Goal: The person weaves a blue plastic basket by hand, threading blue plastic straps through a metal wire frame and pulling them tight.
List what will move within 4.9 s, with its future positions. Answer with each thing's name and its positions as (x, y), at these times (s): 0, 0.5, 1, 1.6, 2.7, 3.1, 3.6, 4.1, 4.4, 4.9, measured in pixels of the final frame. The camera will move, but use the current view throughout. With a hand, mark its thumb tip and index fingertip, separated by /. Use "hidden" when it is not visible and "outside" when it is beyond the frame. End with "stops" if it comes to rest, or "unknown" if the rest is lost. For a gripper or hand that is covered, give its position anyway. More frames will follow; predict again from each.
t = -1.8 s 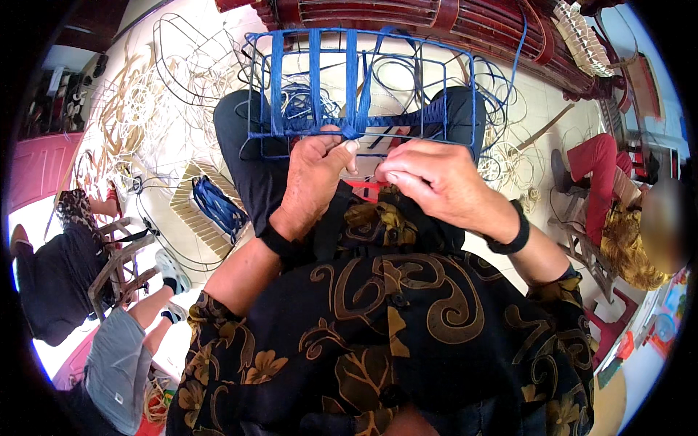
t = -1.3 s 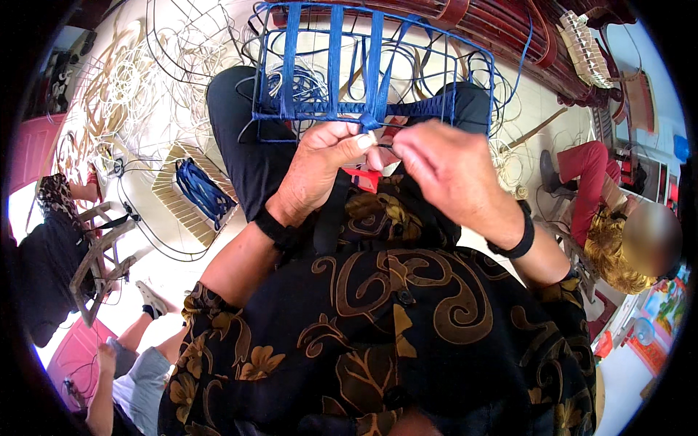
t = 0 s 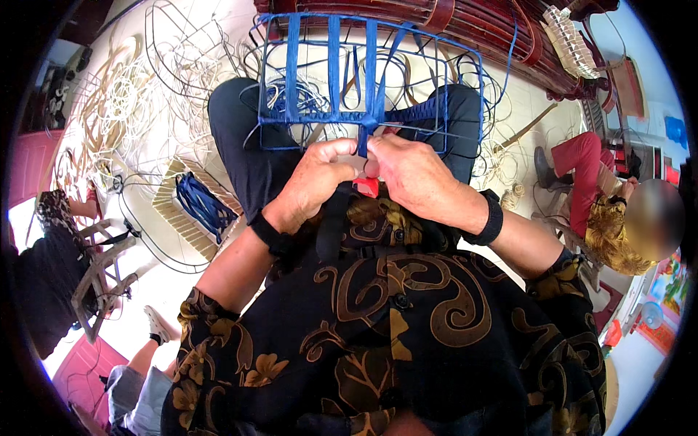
blue wire basket frame: (371, 78) (373, 82) (384, 83) (392, 82) (376, 83) (385, 86) (381, 90) (371, 81) stops
long blue plastic strap: (363, 145) (365, 165) (355, 156) (355, 167) (366, 209) (417, 189) (368, 180) (373, 167) (395, 99) (445, 66)
left hand: (360, 173)/(374, 156) (353, 163)/(347, 159) (349, 164)/(350, 170) (349, 187)/(366, 172) (368, 242)/(379, 233) (359, 149)/(377, 134) (346, 158)/(367, 149) (360, 163)/(368, 153) (360, 163)/(370, 151) (367, 161)/(372, 153)
right hand: (379, 171)/(368, 141) (382, 211)/(367, 187) (374, 208)/(369, 192) (368, 211)/(362, 196) (397, 221)/(387, 218) (439, 237)/(430, 239) (411, 183)/(403, 166) (399, 126)/(394, 110) (398, 127)/(406, 123) unknown

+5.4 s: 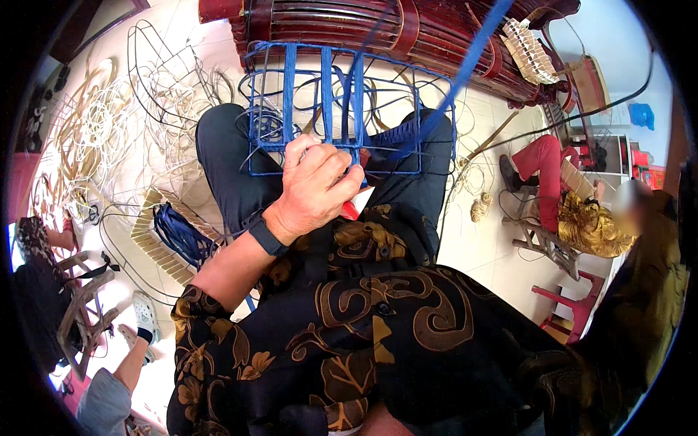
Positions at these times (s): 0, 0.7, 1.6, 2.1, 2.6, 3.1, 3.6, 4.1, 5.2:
blue wire basket frame: (351, 107) (358, 111) (353, 110) (340, 107) (364, 111) (362, 112) (365, 116) (360, 114) (358, 112)
long blue plastic strap: (469, 63) (389, 132) (383, 135) (511, 20) (496, 114) (353, 188) (361, 188) hidden (433, 208)
right hand: (527, 27)/outside (381, 187)/(389, 164) (382, 171)/(408, 174) (634, 106)/(627, 104) (583, 40)/(578, 40) (356, 209)/(361, 179) (390, 212)/(386, 201) unknown

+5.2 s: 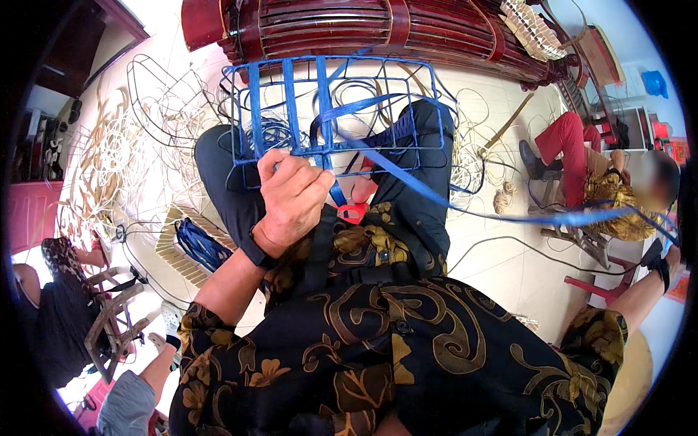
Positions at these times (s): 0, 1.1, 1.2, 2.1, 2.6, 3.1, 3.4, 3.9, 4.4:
blue wire basket frame: (333, 116) (348, 115) (331, 119) (335, 115) (326, 113) (329, 112) (330, 110) (336, 111) (343, 108)
long blue plastic strap: (447, 203) (427, 227) (407, 237) (340, 193) (344, 189) (365, 171) (347, 183) (342, 203) (344, 204)
left hand: (323, 182)/(330, 176) (329, 177)/(337, 172) (315, 181)/(323, 176) (324, 183)/(332, 179) (319, 182)/(325, 170) (307, 161)/(313, 149) (307, 163)/(313, 149) (325, 119)/(330, 105) (301, 112)/(302, 83)

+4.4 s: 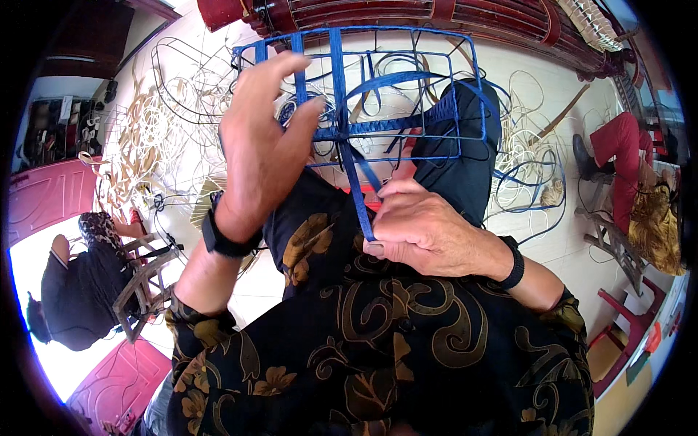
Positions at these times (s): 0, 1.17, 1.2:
long blue plastic strap: (359, 202) (410, 210) (409, 217)
left hand: (308, 98)/(305, 66) (340, 163)/(351, 151) (340, 164)/(351, 152)
right hand: (371, 256)/(395, 247) (450, 261)/(459, 258) (448, 262)/(456, 258)

